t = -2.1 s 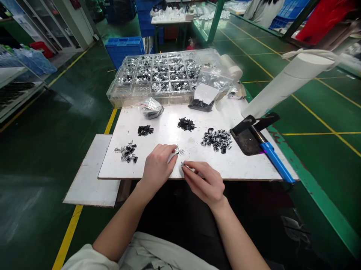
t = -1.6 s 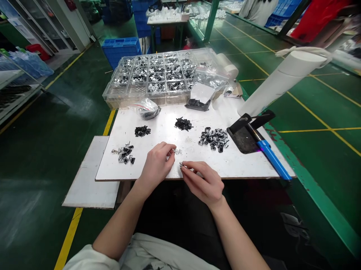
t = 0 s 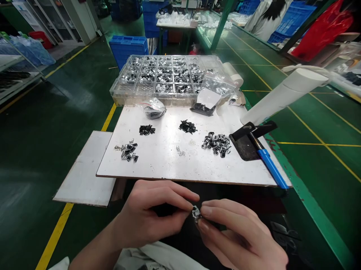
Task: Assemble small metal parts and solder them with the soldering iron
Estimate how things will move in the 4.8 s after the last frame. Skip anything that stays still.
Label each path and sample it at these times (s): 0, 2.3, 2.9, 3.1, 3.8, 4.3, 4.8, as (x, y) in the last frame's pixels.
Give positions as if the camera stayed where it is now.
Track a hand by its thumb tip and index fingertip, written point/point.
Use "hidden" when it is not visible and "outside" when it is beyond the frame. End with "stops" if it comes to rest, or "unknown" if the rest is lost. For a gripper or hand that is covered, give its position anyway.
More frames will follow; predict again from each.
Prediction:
small black and silver metal clip: (196, 214) (191, 226) (190, 209) (187, 200) (182, 165) (180, 160) (179, 160)
left hand: (188, 213)/(199, 215) (189, 232)/(200, 225) (185, 210)/(192, 209) (182, 203)/(189, 196) (184, 169)/(183, 161) (183, 168)/(182, 157) (181, 166)/(178, 156)

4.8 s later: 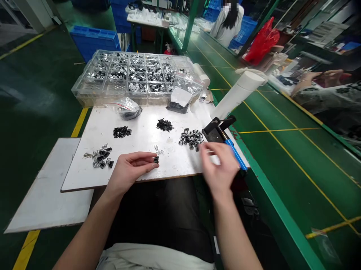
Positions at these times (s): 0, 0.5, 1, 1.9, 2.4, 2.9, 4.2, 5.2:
blue-handled soldering iron: (230, 145) (244, 161) (229, 166) (195, 175) (199, 174) (196, 173) stops
right hand: (202, 149)/(201, 144) (236, 172)/(239, 162) unknown

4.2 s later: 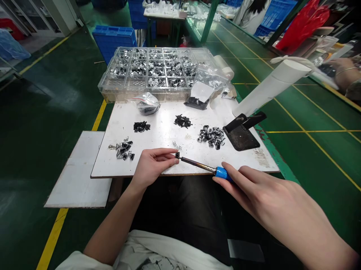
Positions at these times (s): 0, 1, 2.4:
blue-handled soldering iron: (221, 173) (222, 173) (272, 152)
right hand: (222, 182)/(225, 167) (223, 183)/(227, 167) (264, 157)/(269, 160)

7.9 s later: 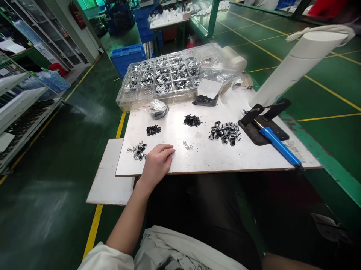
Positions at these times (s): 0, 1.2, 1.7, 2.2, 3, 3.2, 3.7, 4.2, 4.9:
small black and silver metal clip: hidden hidden (172, 159) (173, 159) (172, 149) (180, 149) (187, 155) stops
left hand: (170, 152)/(178, 153) (172, 154)/(176, 155) (178, 159)/(177, 158) (178, 161)/(177, 159) (177, 153)/(176, 147) (185, 153)/(182, 145) (191, 159)/(189, 152) stops

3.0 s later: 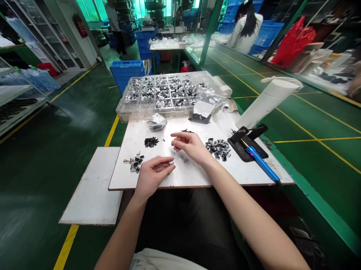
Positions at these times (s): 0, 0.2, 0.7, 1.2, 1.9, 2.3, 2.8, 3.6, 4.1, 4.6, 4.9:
small black and silver metal clip: (171, 163) (179, 163) (185, 169) (186, 169) (186, 169) (186, 171) (186, 173) (186, 174) (187, 168) (186, 167) (185, 165)
left hand: (176, 167)/(175, 160) (184, 167)/(180, 159) (189, 173)/(186, 166) (188, 173)/(188, 165) (188, 173)/(189, 165) (187, 173)/(190, 167) (186, 174)/(188, 168) (189, 174)/(184, 168) (187, 169)/(188, 169) (187, 170)/(188, 168) (187, 170)/(185, 166)
right hand: (171, 143)/(170, 139) (186, 152)/(183, 150) (194, 170)/(192, 168) (192, 173)/(189, 167) (189, 171)/(188, 171) (188, 173)/(191, 171) (189, 175)/(188, 167) (194, 177)/(184, 171) (194, 174)/(187, 165) (194, 172)/(184, 164) (193, 172)/(184, 162)

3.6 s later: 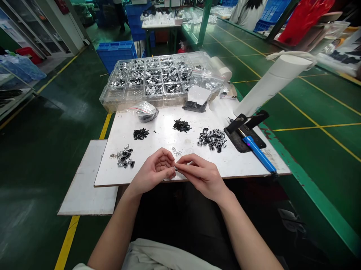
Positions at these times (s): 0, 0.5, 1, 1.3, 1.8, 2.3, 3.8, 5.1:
blue-handled soldering iron: (249, 142) (249, 142) (249, 142) (249, 142) (249, 142) (249, 142) (223, 178) (223, 177)
small black and silver metal clip: (175, 168) (177, 162) (176, 160) (175, 159) (175, 159) (174, 161) (178, 166) (176, 163)
right hand: (184, 171)/(172, 165) (185, 168)/(176, 159) (184, 165)/(173, 157) (183, 165)/(172, 155) (177, 160)/(177, 150) (184, 158)/(184, 149) (224, 184)/(225, 166) (224, 183)/(225, 166)

